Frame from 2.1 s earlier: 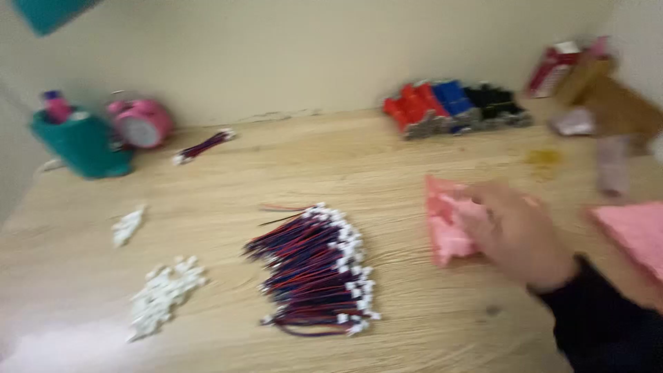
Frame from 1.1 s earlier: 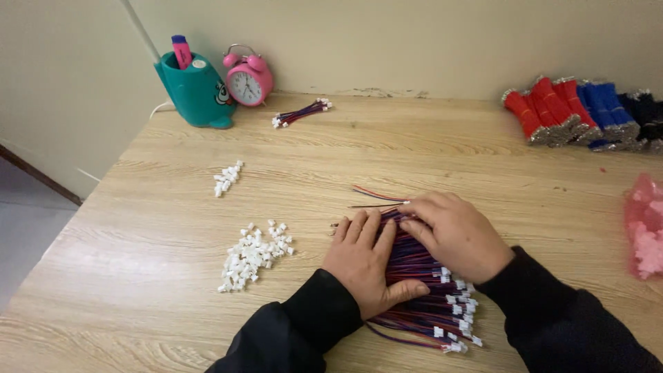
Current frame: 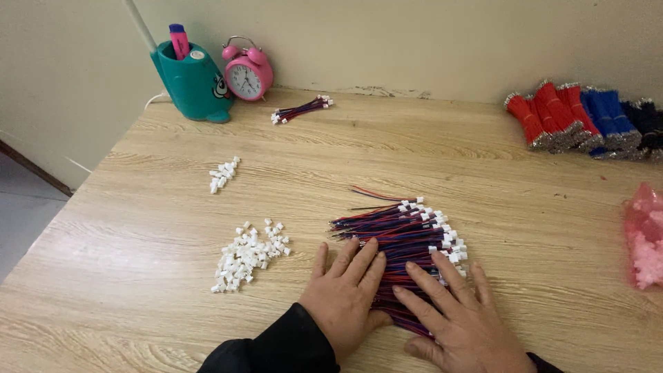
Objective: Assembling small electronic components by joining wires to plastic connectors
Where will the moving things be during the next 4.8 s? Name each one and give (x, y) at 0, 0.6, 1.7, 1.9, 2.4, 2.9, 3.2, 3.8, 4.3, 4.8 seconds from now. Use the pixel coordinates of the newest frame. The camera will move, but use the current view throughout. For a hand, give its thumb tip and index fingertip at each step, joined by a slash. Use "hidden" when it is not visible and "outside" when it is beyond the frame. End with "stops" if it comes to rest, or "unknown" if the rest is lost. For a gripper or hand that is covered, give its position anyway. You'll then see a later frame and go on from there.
large pile of red and blue wires with white plugs: (402, 259) (389, 195) (391, 180) stops
curved wire with two white plugs: hidden hidden (375, 230) (379, 175) (369, 100) stops
red, blue and black wire with white plug: hidden hidden hidden hidden hidden hidden hidden (378, 218) (384, 218) (364, 260)
left hand: (393, 319)/(383, 255) (341, 250)/(355, 216) (360, 267)/(374, 253) (366, 265)/(375, 255) (372, 260)/(376, 257) (369, 258)/(377, 257) (367, 263)/(377, 261) (372, 267)/(378, 260) (369, 246)/(378, 226) (385, 256)/(387, 254)
right hand: (405, 345)/(399, 290) (391, 245)/(388, 211) (408, 238)/(409, 234) (422, 192)/(420, 192) (397, 104)/(394, 106) (403, 105)/(401, 102) (422, 118)/(419, 115) (418, 236)/(425, 226) (416, 227)/(420, 222) (397, 251)/(398, 248)

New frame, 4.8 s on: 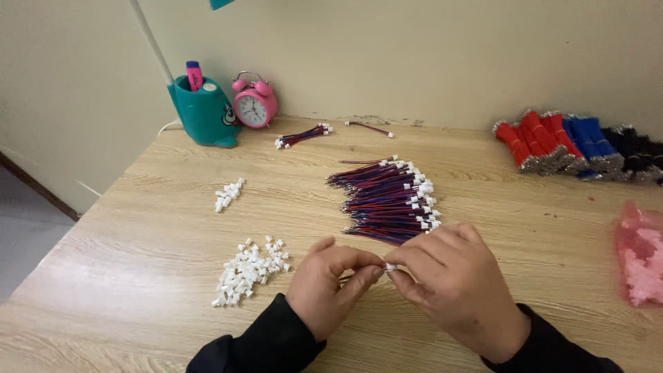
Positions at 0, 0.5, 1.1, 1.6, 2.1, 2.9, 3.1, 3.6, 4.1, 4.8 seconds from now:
red, blue and black wire with white plug: (357, 274) (356, 252) (385, 258) (375, 258) (375, 258) (371, 263) (372, 266) stops
small white plastic connector: hidden hidden hidden hidden hidden hidden hidden hidden (340, 255) (361, 265)
left hand: (379, 270)/(381, 269) (348, 257)/(350, 263) (353, 261)/(352, 269) (359, 262)/(361, 257) (356, 257)/(357, 257) (355, 260)/(356, 266) (346, 254)/(346, 258) (295, 265)/(295, 261) (344, 259)/(338, 258) (358, 266)/(360, 267)
right hand: (388, 263)/(389, 260) (425, 248)/(421, 221) (416, 252)/(410, 250) (377, 261)/(379, 268) (385, 258)/(378, 264) (375, 262)/(374, 270) (376, 264)/(378, 276) stops

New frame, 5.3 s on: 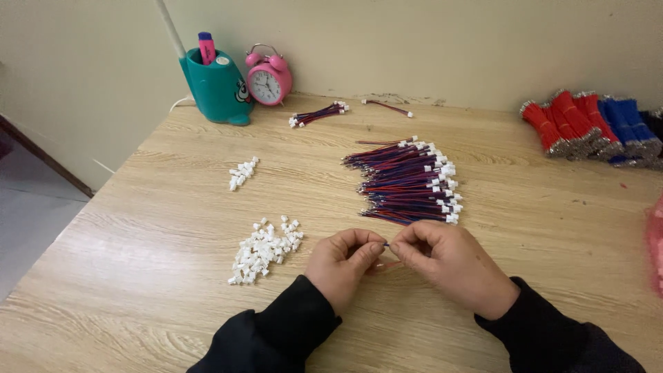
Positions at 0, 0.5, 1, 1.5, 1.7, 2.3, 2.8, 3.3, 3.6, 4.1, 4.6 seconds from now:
red, blue and black wire with white plug: (393, 248) (402, 243) (397, 239) (398, 243) (398, 244) (408, 247) (404, 246) (402, 246) (405, 244) (399, 247) (397, 245)
left hand: (380, 244)/(383, 244) (382, 245)/(381, 230) (378, 241)/(378, 226) (380, 243)/(379, 227) (380, 242)/(380, 227) (383, 246)/(381, 229) (385, 247)/(383, 230) (382, 242)/(383, 231) (379, 239)/(379, 229) (383, 241)/(384, 241) (380, 240)/(383, 239)
right hand: (396, 246)/(398, 256) (406, 245)/(409, 256) (400, 239)/(404, 251) (400, 243)/(405, 253) (402, 246)/(403, 250) (403, 249)/(409, 252) (405, 250)/(410, 251) (407, 249)/(407, 251) (407, 247)/(410, 249) (404, 248)/(402, 250) (402, 246)/(402, 252)

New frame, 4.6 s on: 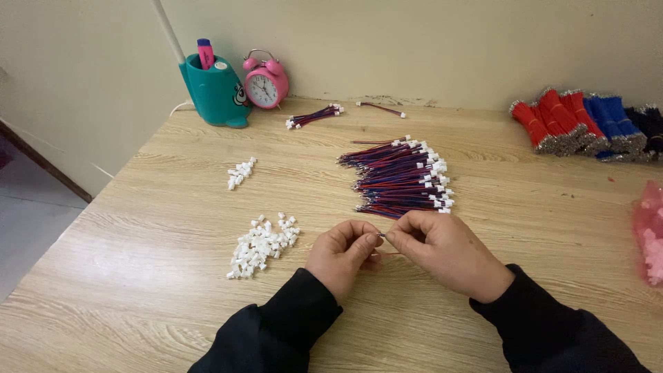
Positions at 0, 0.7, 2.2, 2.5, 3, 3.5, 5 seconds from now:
left hand: (374, 234)/(377, 234) (366, 229)/(373, 226) (372, 237)/(375, 230) (375, 237)/(378, 234) (365, 229)/(369, 226) stops

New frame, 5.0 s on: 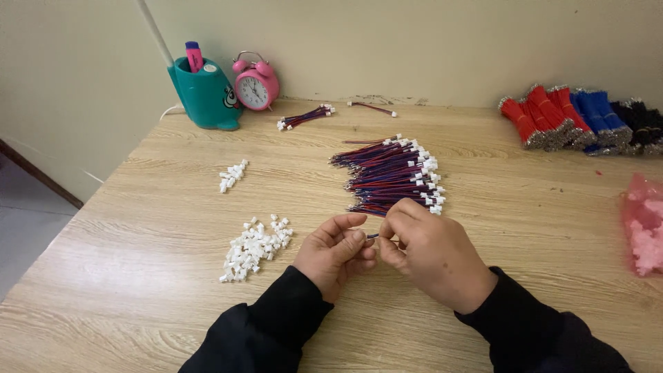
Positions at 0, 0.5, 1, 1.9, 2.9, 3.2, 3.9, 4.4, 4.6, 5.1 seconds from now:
red, blue and black wire with white plug: (379, 237) (378, 239) (377, 239) (377, 240) hidden hidden hidden (503, 266) stops
small white plastic connector: (365, 236) (364, 237) (364, 237) (367, 238) hidden hidden hidden (426, 250) (426, 250) hidden
red, blue and black wire with white plug: hidden hidden hidden hidden (388, 230) (382, 238) (383, 241) (396, 230) (394, 235) (387, 244)
left hand: (362, 236)/(362, 221) (361, 235)/(361, 220) (360, 235)/(360, 219) (363, 238)/(363, 219) (361, 235)/(358, 215) (373, 240)/(365, 209) (387, 254)/(385, 230) (364, 237)/(368, 240) (365, 241)/(369, 245) (378, 245)/(378, 246)
right hand: (385, 239)/(390, 244) (379, 242)/(386, 244) (377, 242)/(385, 246) (378, 242)/(384, 245) (413, 235)/(421, 232) (412, 244)/(419, 238) (410, 234)/(406, 234) (428, 224)/(424, 222) (414, 226)/(415, 214) (388, 249)/(392, 250)

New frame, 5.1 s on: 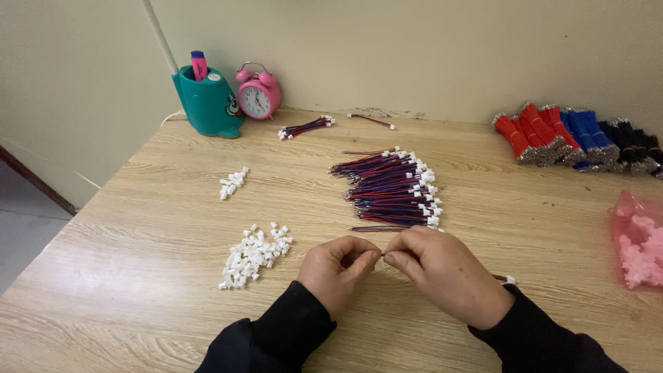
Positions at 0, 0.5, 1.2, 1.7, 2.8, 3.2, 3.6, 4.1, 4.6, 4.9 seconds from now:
small white plastic connector: hidden hidden hidden (284, 231) (363, 248) (367, 252) (372, 252) stops
left hand: (376, 255)/(377, 256) (366, 245)/(366, 245) (370, 250)/(371, 253) (299, 235)/(296, 224) (362, 252)/(369, 237) (364, 254)/(367, 245) (368, 253)/(371, 254) stops
right hand: (387, 259)/(391, 260) (395, 246)/(399, 254) (393, 257)/(386, 258) (392, 253)/(394, 261) (387, 254)/(389, 264) (390, 253)/(393, 262) (389, 254)/(394, 264) (388, 256)/(390, 263) (385, 253)/(390, 264) (389, 256)/(393, 265)

